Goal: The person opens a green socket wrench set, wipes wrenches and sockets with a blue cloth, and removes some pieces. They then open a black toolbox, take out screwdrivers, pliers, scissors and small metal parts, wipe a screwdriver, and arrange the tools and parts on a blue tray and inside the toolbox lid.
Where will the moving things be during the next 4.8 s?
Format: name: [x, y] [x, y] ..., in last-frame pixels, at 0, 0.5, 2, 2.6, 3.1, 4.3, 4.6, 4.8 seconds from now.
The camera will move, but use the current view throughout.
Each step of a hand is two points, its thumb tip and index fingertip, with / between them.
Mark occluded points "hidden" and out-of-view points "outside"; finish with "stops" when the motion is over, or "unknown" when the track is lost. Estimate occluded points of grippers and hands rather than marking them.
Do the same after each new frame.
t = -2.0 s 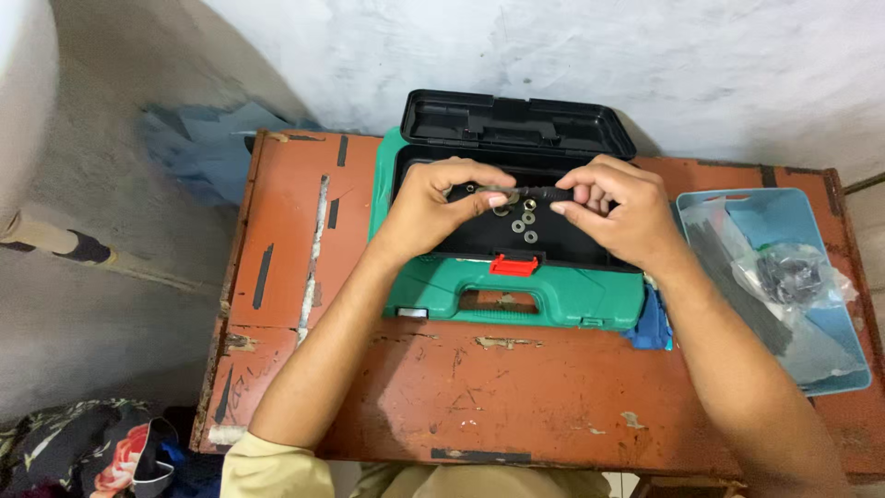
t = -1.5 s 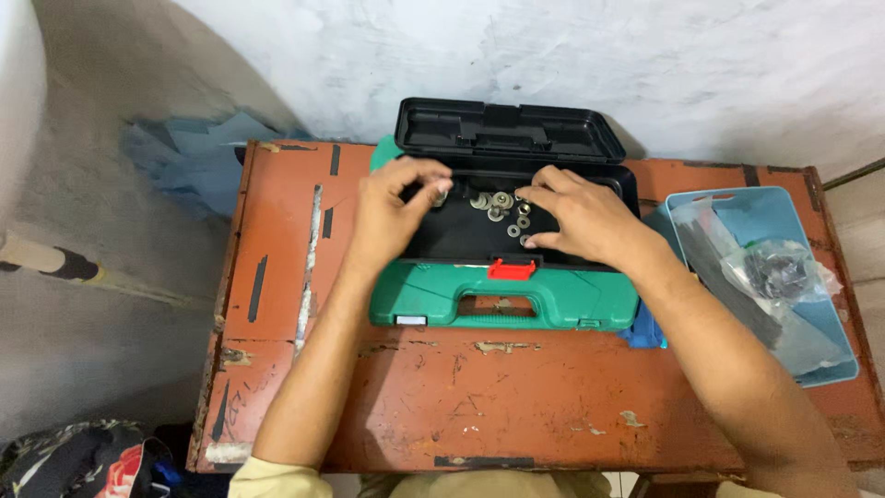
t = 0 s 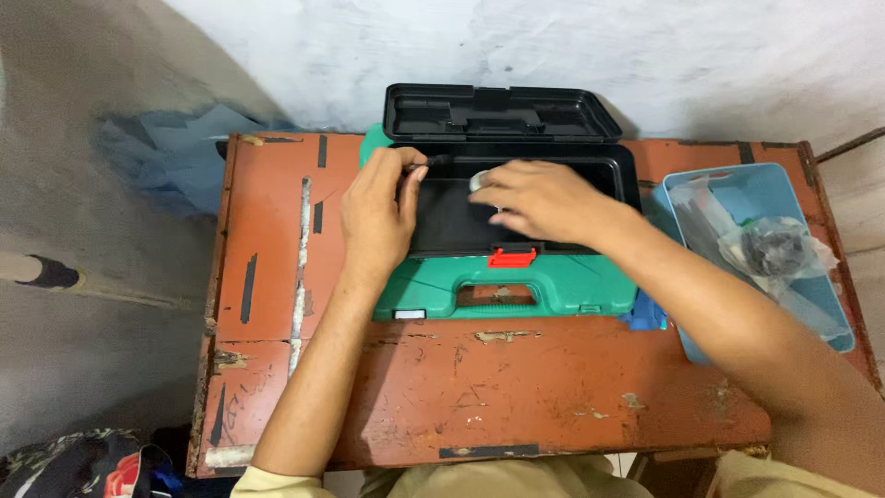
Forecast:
small black screwdriver: [436, 160] [442, 169] [571, 166] [531, 187] [538, 183] hidden hidden hidden
silver threaded pipe fitting: [478, 183] [603, 179] [606, 237] stops
bunch of metal washers and nuts: [501, 206] [570, 212] stops
small dark round metal part: hidden hidden hidden [582, 179] [630, 169] [639, 194] [630, 187] [621, 191]
left hand: [421, 168]/[418, 161] [425, 180]/[421, 172] [526, 166]/[527, 161] [494, 184]/[500, 180] [500, 190]/[502, 186] [619, 192]/[629, 178] [612, 189]/[621, 172] [582, 200]/[587, 174]
right hand: [496, 222]/[479, 199] [615, 206]/[607, 194] [627, 184]/[628, 172] [591, 183]/[589, 178] [648, 171]/[640, 169] [653, 206]/[665, 204] [635, 200]/[647, 174] [626, 195]/[625, 177]

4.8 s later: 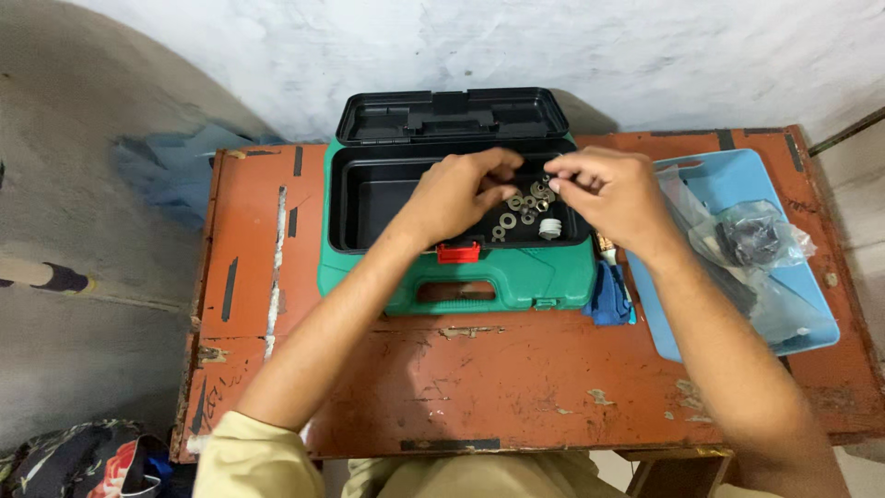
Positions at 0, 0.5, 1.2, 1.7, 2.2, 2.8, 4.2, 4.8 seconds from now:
silver threaded pipe fitting: [549, 228] [549, 228] [485, 187] [477, 211] stops
left hand: [511, 191]/[516, 165] [515, 221]/[523, 186] [485, 182]/[496, 172] [435, 227]/[451, 226] [464, 225]/[504, 222] [441, 226]/[456, 225] [460, 203]/[468, 195] [357, 211]/[345, 181]
right hand: [553, 184]/[550, 166] [555, 181]/[552, 169] [573, 184]/[564, 170] [570, 207]/[555, 200] [548, 216]/[530, 220] [557, 221]/[537, 220] [581, 223]/[577, 213] [498, 202]/[502, 190]

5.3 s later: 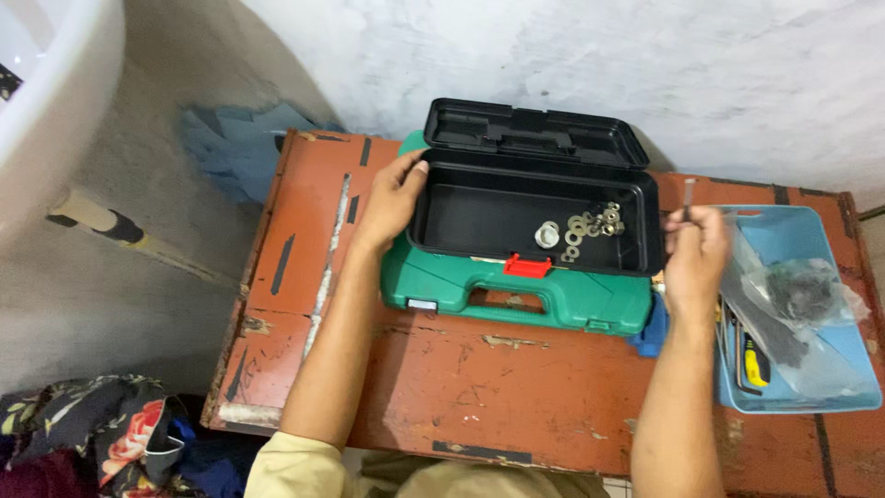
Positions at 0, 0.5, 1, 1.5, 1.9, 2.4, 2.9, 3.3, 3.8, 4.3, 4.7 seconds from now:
small black screwdriver: [687, 210] [681, 208] [686, 210] [673, 176] [662, 173] [657, 179] [670, 254] [679, 219] [681, 193] [675, 193] [707, 262]
black toolbox with red latch: [534, 210] [547, 213] [549, 206] [538, 174] [529, 187] [528, 182] [529, 164] [531, 155] [542, 152] stops
green socket wrench case: [516, 273] [528, 277] [530, 274] [525, 243] [518, 244] [518, 244] [518, 244] [520, 225] [527, 218] stops
left hand: [426, 162]/[432, 149] [394, 207]/[397, 185] [403, 251]/[393, 229] [399, 210]/[397, 190] [417, 121]/[422, 150] [435, 104]/[443, 82] [435, 85]/[446, 66] [435, 79]/[446, 61] [394, 176]/[401, 157] [416, 175]/[415, 159] [515, 233]/[521, 214]
right hand: [683, 218]/[674, 216] [653, 238]/[660, 189] [661, 235]/[672, 191] [645, 202]/[659, 152] [643, 206]/[654, 144] [638, 194]/[652, 158] [664, 260]/[652, 257] [672, 223]/[656, 223] [676, 205]/[658, 208] [669, 191]/[652, 203] [746, 239]/[715, 238]

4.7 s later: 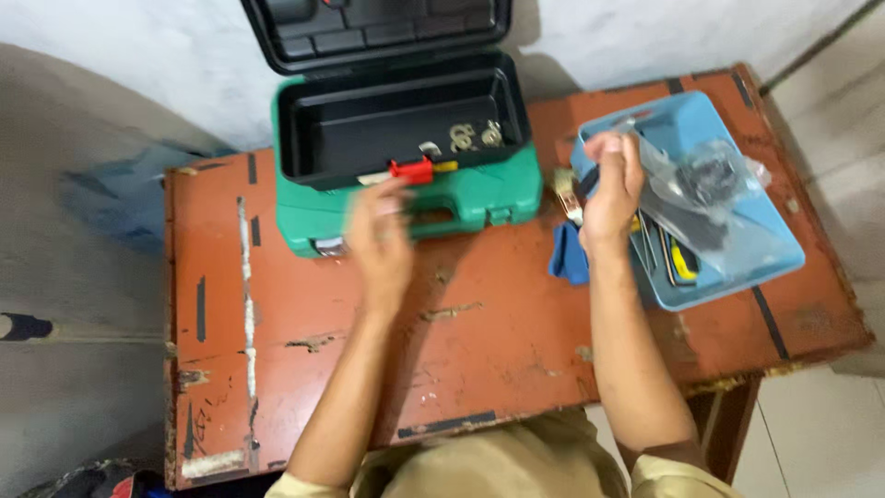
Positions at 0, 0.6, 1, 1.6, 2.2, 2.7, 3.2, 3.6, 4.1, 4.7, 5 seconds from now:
small black screwdriver: [590, 177] [507, 229] [473, 260] [378, 202] [386, 236] [390, 237] [448, 248] stops
blue cloth: [568, 255] [583, 268] [571, 268] [453, 228] [441, 245] [441, 257] [466, 255] [514, 227] [478, 241] [486, 245] [481, 247]
left hand: [390, 200]/[394, 180] [494, 243]/[510, 240] [466, 291]/[467, 280] [433, 216]/[407, 210] [439, 246]/[406, 236] [433, 248]/[412, 235] [451, 261]/[449, 236] [444, 260]/[446, 240] [441, 259]/[440, 241] [439, 255]/[438, 249] [436, 241]/[447, 255]
right hand: [614, 143]/[592, 152] [558, 258]/[578, 241] [555, 274]/[574, 241] [462, 234]/[467, 215] [451, 242]/[466, 215] [454, 240]/[450, 237] [453, 242]/[463, 228] [503, 206]/[510, 193] [464, 238]/[471, 222] [471, 235]/[481, 224] [472, 231]/[480, 223]

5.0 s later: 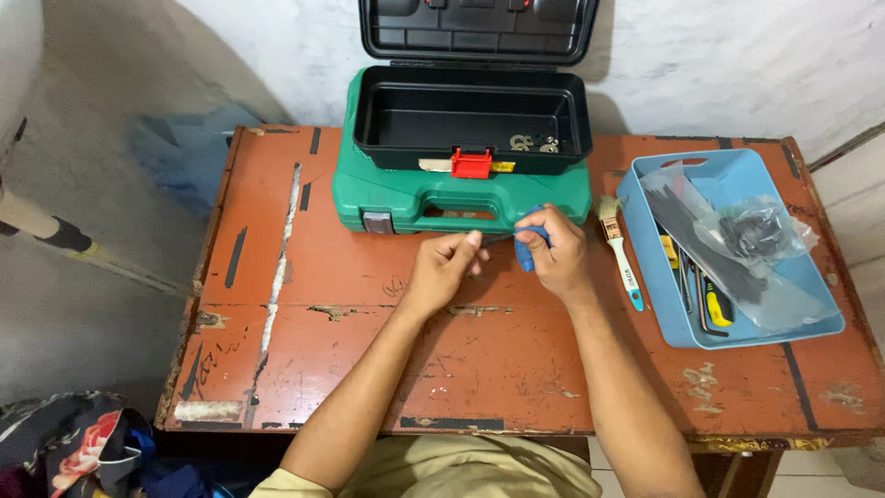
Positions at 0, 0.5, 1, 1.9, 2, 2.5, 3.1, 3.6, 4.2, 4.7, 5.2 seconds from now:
small black screwdriver: [489, 239] [453, 199] [483, 223] [476, 217] [457, 222] [465, 202] [478, 208] [473, 204] [480, 209] [481, 210] [489, 217]
blue cloth: [530, 239] [597, 221] [518, 226] [521, 234] [504, 249] [514, 231] [506, 217] [523, 214] [513, 223] [541, 209] [531, 214]
left hand: [481, 235]/[487, 252] [439, 217]/[450, 217] [477, 238]/[478, 222] [468, 228]/[469, 215] [460, 224]/[464, 216] [461, 223]/[470, 201] [463, 231]/[475, 207] [466, 230]/[475, 219] [468, 230]/[480, 223] [469, 232]/[483, 225] [474, 233]/[487, 220]
right hand: [518, 230]/[526, 226] [597, 201]/[590, 199] [520, 218]/[525, 215] [511, 225]/[520, 224] [492, 235]/[502, 232] [511, 227]/[511, 220] [494, 214]/[495, 208] [514, 218]/[516, 210] [505, 215]/[503, 210] [533, 202]/[533, 195] [520, 210]/[520, 202]

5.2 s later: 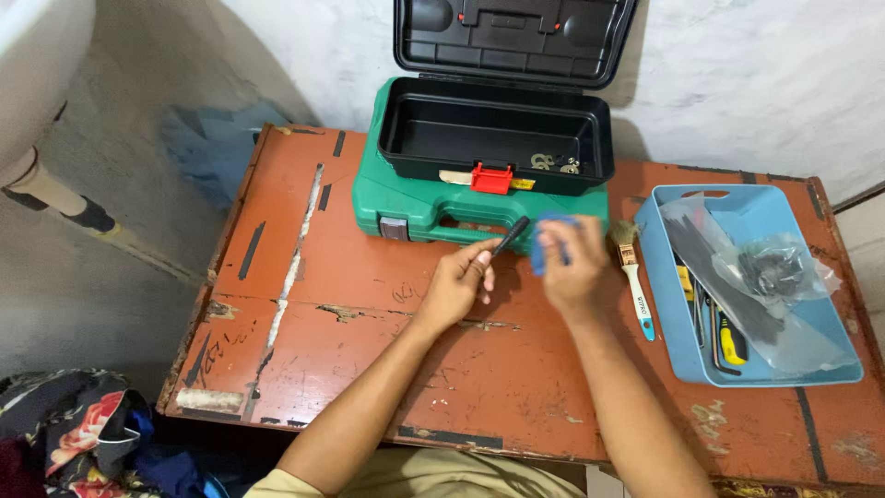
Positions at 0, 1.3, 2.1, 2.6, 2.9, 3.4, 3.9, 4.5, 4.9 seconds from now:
small black screwdriver: [506, 239] [502, 244] [498, 254] [506, 253] [495, 241] [505, 251] [526, 226] [458, 122] [445, 123]
blue cloth: [550, 241] [531, 246] [517, 249] [563, 234] [612, 226] [594, 217] [571, 207] [571, 207] hidden
left hand: [489, 254]/[504, 242] [486, 255]/[488, 276] [489, 260]/[502, 260] [486, 259]/[502, 274] [479, 253]/[487, 248] [481, 256]/[490, 248] [481, 216]/[486, 209] [413, 183]/[410, 151] [410, 184]/[411, 151]
right hand: [539, 236]/[540, 228] [525, 237]/[525, 231] [508, 248]/[507, 241] [553, 224]/[555, 217] [636, 219]/[630, 198] [615, 211]/[621, 199] [537, 234]/[545, 216] [466, 132]/[471, 116] [458, 128]/[467, 114]

